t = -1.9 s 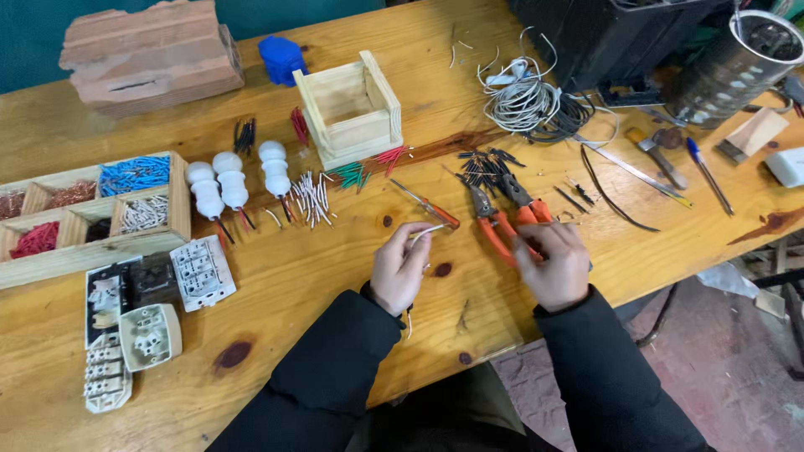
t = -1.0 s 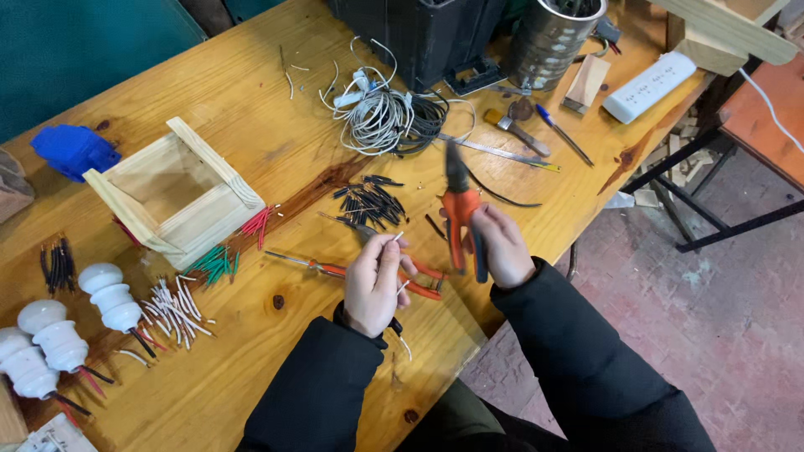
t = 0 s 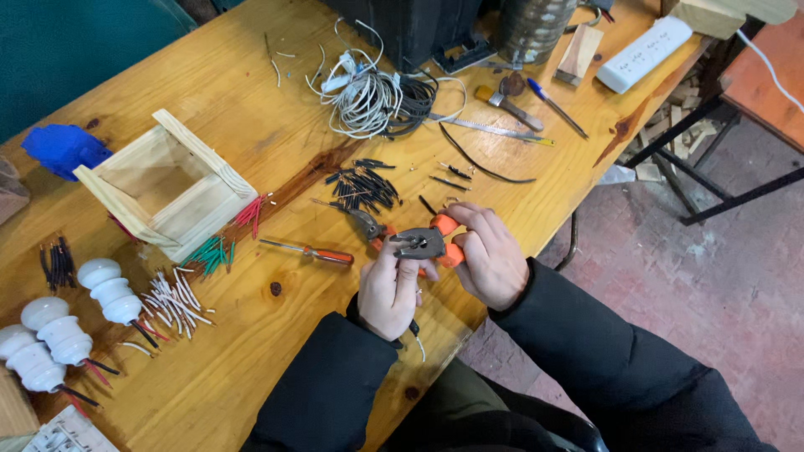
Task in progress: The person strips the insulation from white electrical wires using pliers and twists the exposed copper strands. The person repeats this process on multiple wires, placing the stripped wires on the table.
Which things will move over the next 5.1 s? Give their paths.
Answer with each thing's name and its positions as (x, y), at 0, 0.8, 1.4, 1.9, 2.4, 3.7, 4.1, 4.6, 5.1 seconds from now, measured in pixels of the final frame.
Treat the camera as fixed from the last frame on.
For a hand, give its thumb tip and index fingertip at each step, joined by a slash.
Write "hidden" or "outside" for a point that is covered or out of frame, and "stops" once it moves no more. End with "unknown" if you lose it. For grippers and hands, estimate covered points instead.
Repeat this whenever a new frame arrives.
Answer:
orange and grey combination pliers: (442, 240) (443, 245) (455, 251) (458, 214) (464, 197) (449, 209) (453, 242) (450, 249) (447, 257)
white wire with black taped splice: (404, 282) (406, 307) (395, 273) (387, 246) (376, 251) (386, 252) (374, 258) (394, 268) (394, 275)
left hand: (410, 252)/(424, 253) (404, 264)/(421, 253) (415, 264)/(434, 259) (390, 241)/(398, 228) (369, 250)/(377, 239) (409, 243)/(407, 235) (400, 243)/(404, 240) (415, 258)/(428, 258) (420, 266)/(423, 263)
right hand: (442, 243)/(457, 248) (435, 246)/(436, 213) (452, 259)/(449, 226) (442, 239)/(440, 232) (464, 232)/(441, 211) (420, 229)/(423, 225) (431, 249)/(427, 206) (437, 232)/(441, 204) (430, 233)/(436, 214)

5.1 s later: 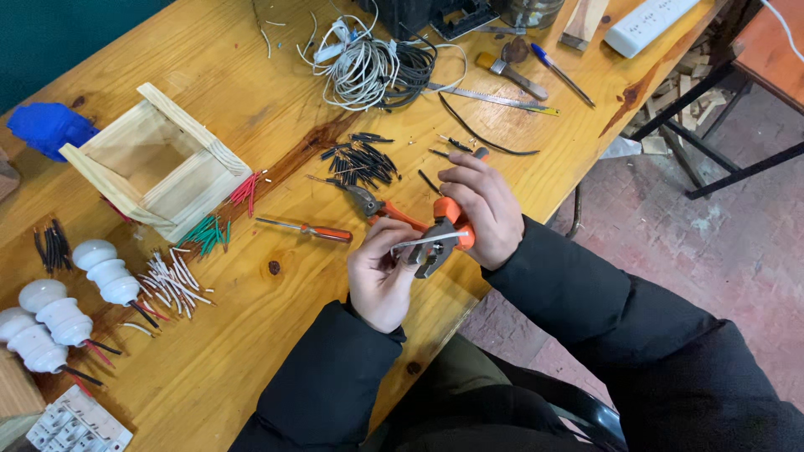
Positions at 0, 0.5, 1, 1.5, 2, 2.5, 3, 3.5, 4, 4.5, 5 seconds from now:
orange and grey combination pliers: (450, 229) (452, 231) (454, 232) (457, 226) (476, 159) (470, 175) (449, 187) (444, 179) stops
orange-handled cutting shears: (383, 213) (383, 213) (383, 213) (383, 213) (383, 213) (383, 213) (383, 213) (383, 213) (354, 235) (125, 308) (19, 348)
white wire with black taped splice: (396, 249) (400, 253) (401, 250) (418, 251) (322, 217) (364, 232) (369, 265) (321, 304) (294, 322) (238, 332) (185, 318)
left hand: (422, 239)/(426, 237) (423, 242)/(428, 245) (423, 241)/(428, 255) (425, 248)/(435, 264) (328, 201)/(348, 201) (346, 207)/(364, 202) (353, 236)/(368, 232) (298, 279)/(315, 276) (264, 295)/(285, 290) (207, 308)/(226, 291) (178, 322)/(196, 305)
right hand: (433, 204)/(439, 184) (435, 203)/(438, 185) (431, 210)/(440, 207) (434, 201)/(445, 194) (451, 170)/(446, 181) (451, 192)/(441, 193) (450, 208)/(455, 166) (437, 203)/(450, 160) (403, 237)/(406, 188) (274, 286)/(250, 225) (232, 297)/(214, 257)

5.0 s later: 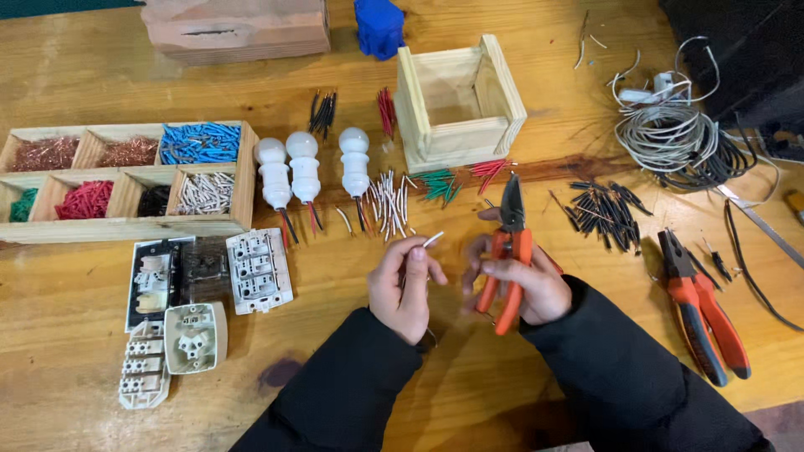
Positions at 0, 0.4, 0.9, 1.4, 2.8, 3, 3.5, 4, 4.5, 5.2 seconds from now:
orange-handled cutting shears: (511, 245) (507, 254) (496, 286) (486, 289) (532, 285) (518, 271) (496, 285) (503, 290) (509, 298) (505, 288)
white wire with black taped splice: (421, 251) (428, 254) (441, 263) (456, 262) (473, 339) (468, 333) (380, 263) (465, 279) (476, 306) (460, 290)
left hand: (417, 251)/(434, 247) (424, 251)/(443, 249) (438, 266)/(453, 260) (448, 259)/(459, 261) (494, 303)/(496, 319) (513, 355)/(521, 327) (455, 267)/(456, 266) (462, 276)/(463, 274) (468, 298)/(474, 328) (460, 289)/(462, 291)
right hand: (485, 268)/(476, 219) (519, 264)/(469, 228) (463, 283)/(463, 247) (460, 284)/(467, 260) (501, 274)/(496, 259) (505, 264)/(494, 239) (483, 280)/(468, 261) (479, 295)/(471, 265) (483, 291)/(473, 272) (484, 264)/(471, 268)

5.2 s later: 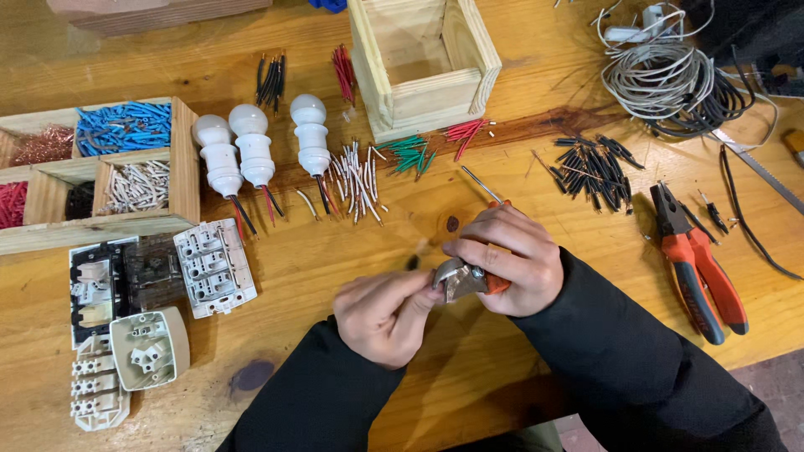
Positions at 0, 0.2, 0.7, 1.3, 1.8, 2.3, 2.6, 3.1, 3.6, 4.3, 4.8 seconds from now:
orange-handled cutting shears: (484, 280) (485, 284) (485, 272) (491, 290) (489, 287) (483, 281) (481, 277) (477, 273) (470, 268) stops
white wire with black taped splice: (435, 284) (424, 359) (418, 328) (432, 362) (431, 347) (429, 322) (420, 306) (423, 310) (418, 311) (420, 318) (420, 318)
left hand: (434, 283)/(438, 284) (431, 285)/(448, 308) (433, 267)/(434, 266) (446, 305)/(459, 316) (448, 304)/(460, 309) (439, 283)/(459, 290) (437, 275)/(443, 267) (438, 267)/(438, 260) (427, 257)/(422, 253) (426, 259)/(425, 253) (420, 254)/(426, 252)
right hand: (459, 251)/(446, 257) (460, 257)/(445, 261) (458, 250)/(448, 246) (472, 291)/(449, 269) (455, 290)/(442, 272) (452, 281)/(444, 261) (455, 274)/(442, 257) (453, 259)/(441, 244) (453, 256)/(446, 239) (443, 268)/(439, 244) (440, 265)/(436, 240)

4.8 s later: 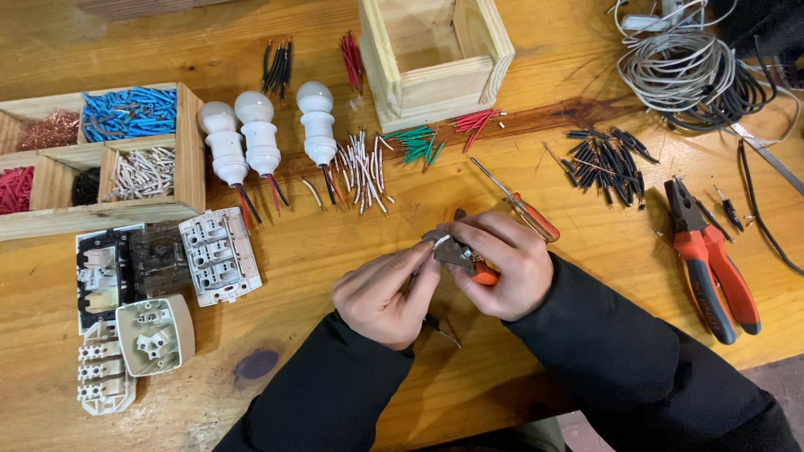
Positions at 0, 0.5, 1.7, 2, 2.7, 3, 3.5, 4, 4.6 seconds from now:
orange-handled cutting shears: (474, 265) (474, 266) (487, 270) (486, 266) (532, 237) (556, 234) (579, 197) (539, 176) (536, 173)
white wire with black taped splice: (425, 311) (426, 315) (420, 343) (415, 341) (416, 318) (422, 326) (422, 329) (422, 310) (433, 265)
left hand: (426, 247)/(432, 245) (426, 248)/(432, 247) (439, 259)/(455, 268) (441, 261)/(453, 259) (423, 237)/(442, 236) (440, 250)/(457, 256) (441, 242)/(455, 251) (435, 242)/(447, 240) (447, 247)/(456, 250)
right hand: (446, 259)/(443, 232) (444, 261)/(443, 236) (453, 263)/(446, 248) (453, 267)/(448, 248) (496, 227)/(483, 223) (531, 212)/(517, 205) (550, 194)/(549, 165) (518, 192)/(545, 144) (524, 180)/(539, 157)

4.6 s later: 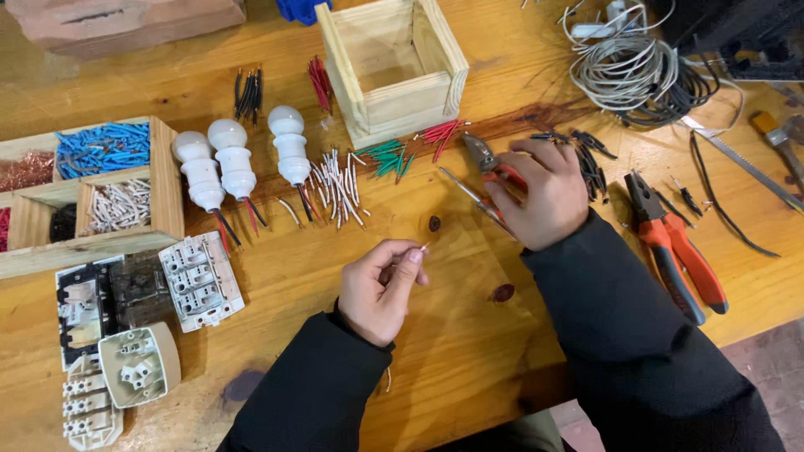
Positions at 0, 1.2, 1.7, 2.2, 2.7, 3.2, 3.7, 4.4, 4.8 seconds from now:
orange and grey combination pliers: (661, 230) (661, 230) (661, 230) (661, 230) (661, 230) (661, 230) (660, 226) (617, 257) (522, 210)
white wire with black taped splice: (404, 270) (419, 263) (402, 283) (419, 264) (430, 279) (451, 278) (486, 267) (415, 289) (415, 304)
left hand: (416, 251)/(426, 254) (413, 259)/(424, 256) (417, 265)/(425, 276) (418, 266)/(426, 258) (435, 267)/(442, 270) (454, 276)/(455, 272) (493, 266)/(493, 263) (429, 256)/(447, 242) (427, 257)/(444, 254)
right hand: (487, 182)/(498, 159) (433, 259)/(432, 265) (433, 261)/(429, 262) (428, 249)/(428, 253) (463, 230)/(458, 233) (613, 291)/(617, 298) (642, 255)/(691, 237) (636, 258)/(615, 219) (508, 210)/(504, 164)

